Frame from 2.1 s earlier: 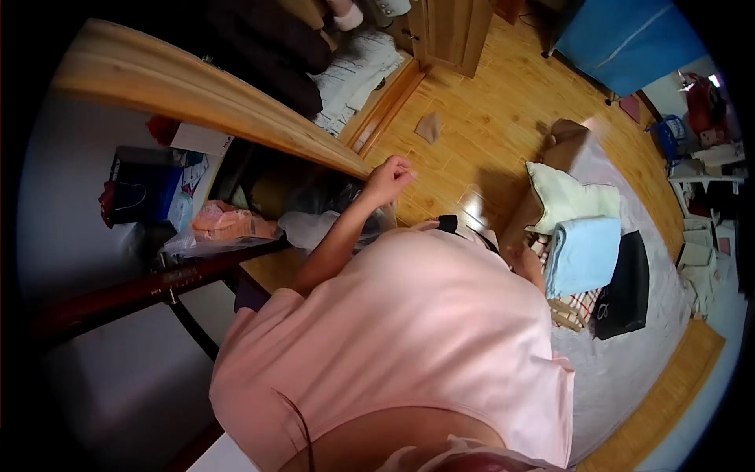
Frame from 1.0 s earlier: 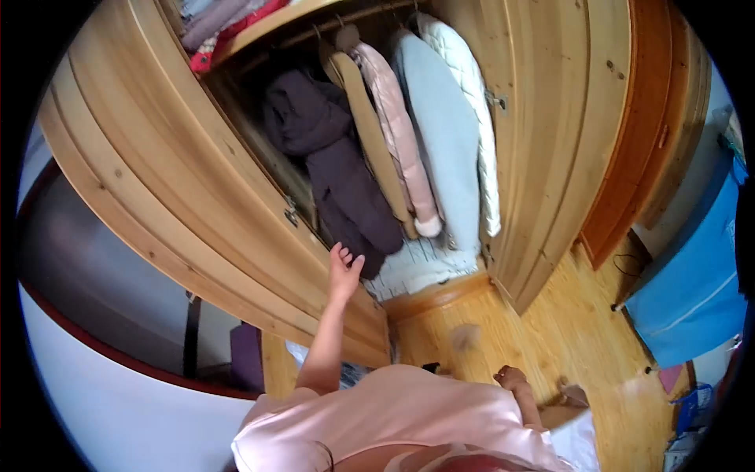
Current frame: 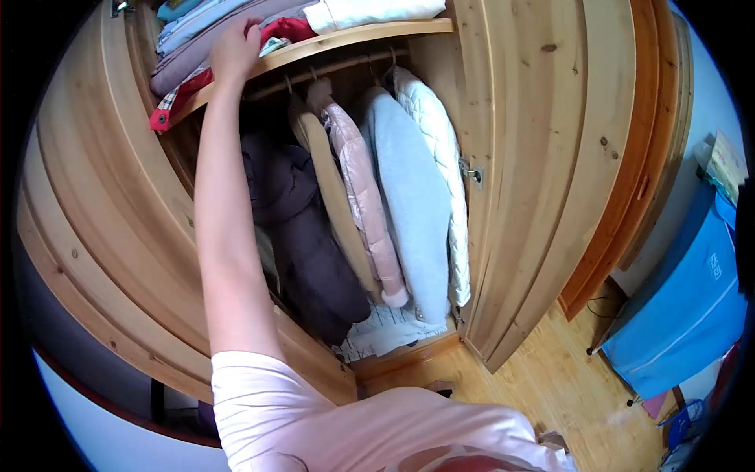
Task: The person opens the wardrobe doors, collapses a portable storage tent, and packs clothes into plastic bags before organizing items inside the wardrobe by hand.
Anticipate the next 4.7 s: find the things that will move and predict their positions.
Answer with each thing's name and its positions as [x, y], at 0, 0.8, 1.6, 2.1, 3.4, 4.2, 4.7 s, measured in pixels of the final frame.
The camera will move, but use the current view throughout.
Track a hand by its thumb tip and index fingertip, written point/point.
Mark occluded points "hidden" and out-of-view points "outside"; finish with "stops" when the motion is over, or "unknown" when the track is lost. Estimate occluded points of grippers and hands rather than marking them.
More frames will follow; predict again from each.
wooden wardrobe door: [649, 177] [649, 177] [641, 222] [611, 186] [527, 151] [526, 198] [526, 198]
left hand: [253, 26]/[258, 18] [290, 71]/[278, 62] [572, 321]/[571, 319] [588, 264]/[586, 261] [639, 189]/[629, 173] [667, 196]/[661, 179] unknown
right hand: [508, 420]/[517, 422] [510, 421]/[510, 427] [632, 235]/[640, 230] [628, 211]/[632, 211] [630, 330]/[630, 333] [649, 324]/[648, 325] unknown

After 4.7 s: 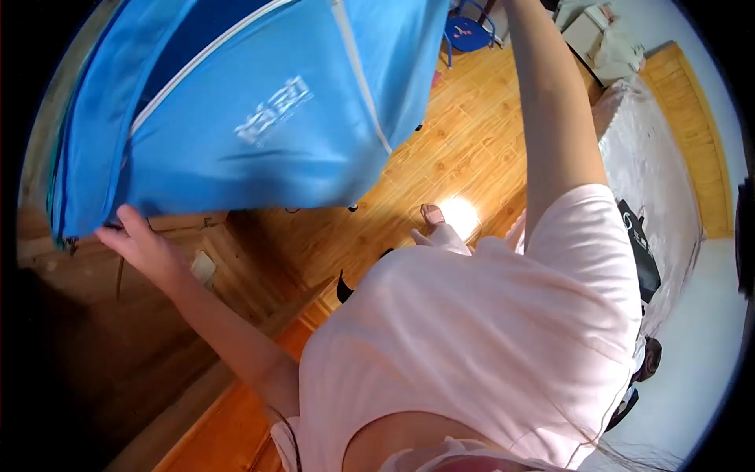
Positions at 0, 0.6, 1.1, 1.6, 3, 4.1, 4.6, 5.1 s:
blue fabric storage tent: [304, 70] [278, 91] [285, 94] [359, 76] [526, 77] [611, 63] [634, 96] [632, 62]

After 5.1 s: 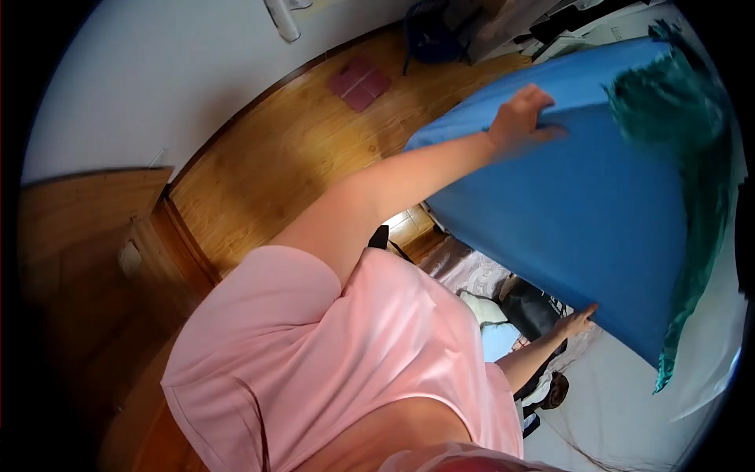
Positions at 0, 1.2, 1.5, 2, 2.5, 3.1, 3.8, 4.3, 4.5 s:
blue fabric storage tent: [578, 195] [624, 125] [630, 117] [636, 83] [625, 61] outside stops
left hand: [562, 135]/[549, 102] [609, 57]/[591, 40] [616, 52]/[601, 36] [617, 39]/[604, 25] [521, 85]/[517, 78] [348, 115]/[344, 123] [290, 114]/[292, 123] [308, 200]/[317, 205] [292, 166]/[298, 172]
right hand: [597, 304]/[598, 302] [644, 196]/[639, 203] [649, 183]/[645, 189] [652, 155]/[647, 164] [648, 159]/[643, 167] [582, 157]/[576, 164] [463, 76]/[468, 82] [418, 9]/[419, 13] [437, 39]/[439, 43]

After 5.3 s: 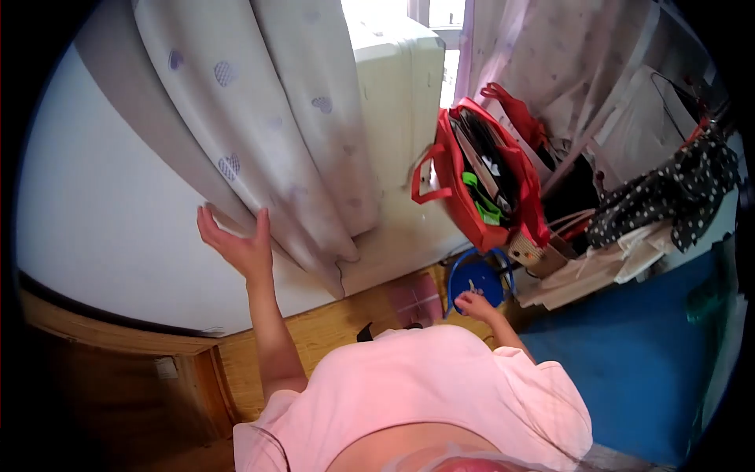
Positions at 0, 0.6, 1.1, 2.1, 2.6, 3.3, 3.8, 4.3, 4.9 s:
heart-patterned curtain: [254, 124] [254, 124] [230, 70] [201, 116] [224, 130] [217, 128] [264, 64] [219, 87] [209, 102]
left hand: [263, 212]/[210, 209] [251, 145]/[186, 148] [263, 137]/[237, 127] [262, 146]/[223, 128] [264, 165]/[252, 157] [278, 162]/[265, 166] [321, 108]/[295, 88] [261, 142]/[256, 122] [268, 134]/[259, 127]
right hand: [455, 301]/[459, 301] [290, 58]/[330, 34] [236, 84]/[225, 92] [263, 152]/[273, 149] [386, 196]/[386, 184] [459, 219]/[461, 198] [444, 214]/[446, 193] [465, 225]/[468, 207] [465, 233]/[467, 218]

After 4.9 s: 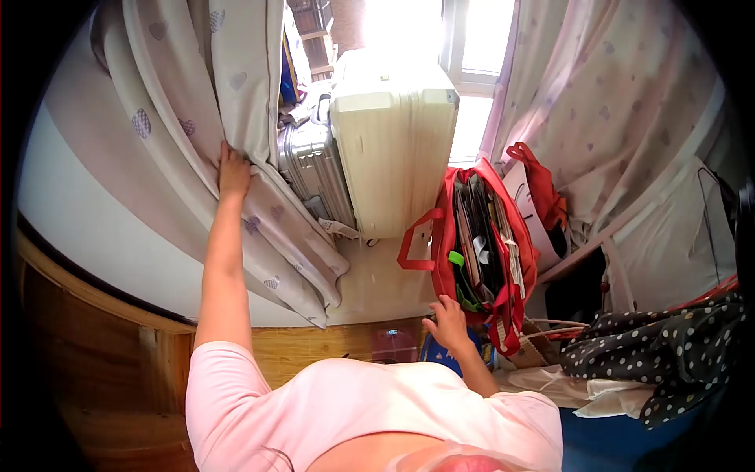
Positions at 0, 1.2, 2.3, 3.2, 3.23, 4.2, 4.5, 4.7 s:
heart-patterned curtain: [195, 136] [203, 260] hidden hidden hidden hidden hidden hidden
wooden wardrobe door: [101, 417] [101, 417] [101, 417] [99, 433] [101, 433] hidden hidden hidden
left hand: [252, 173]/[245, 164] [267, 467]/[268, 470] [132, 458]/[138, 470] unknown
right hand: [427, 321]/[434, 306] [250, 394]/[241, 385] [94, 305]/[93, 290] [69, 279]/[71, 267] [69, 280]/[71, 268] [100, 377]/[99, 372] unknown

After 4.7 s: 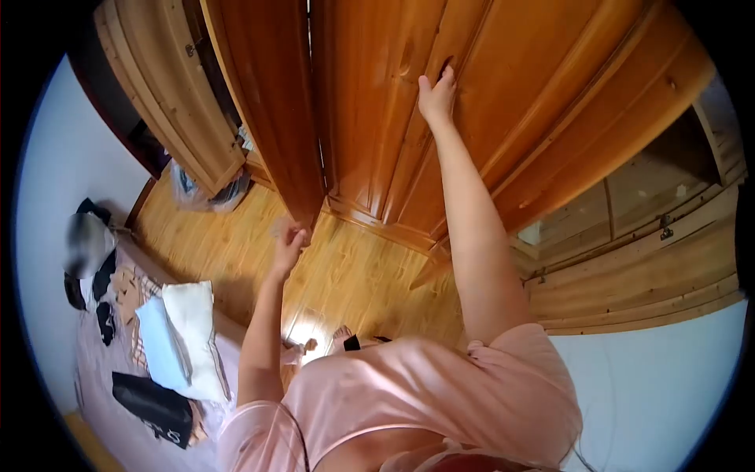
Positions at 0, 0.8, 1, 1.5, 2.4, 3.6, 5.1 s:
wooden wardrobe door: [501, 100] [568, 123] [564, 133] [574, 166] [559, 161] [535, 195] [528, 194]
wooden wardrobe door: [366, 94] [372, 76] [362, 70] [316, 114] [276, 143] [287, 170] [282, 159]
left hand: [302, 230]/[302, 225] [438, 65]/[415, 49] [439, 65]/[410, 53] [327, 90]/[305, 76] [245, 93]/[220, 90] stops
right hand: [420, 78]/[447, 69] [483, 201]/[521, 186] [477, 206]/[525, 189] [521, 206]/[590, 209] [527, 193]/[584, 211] stops

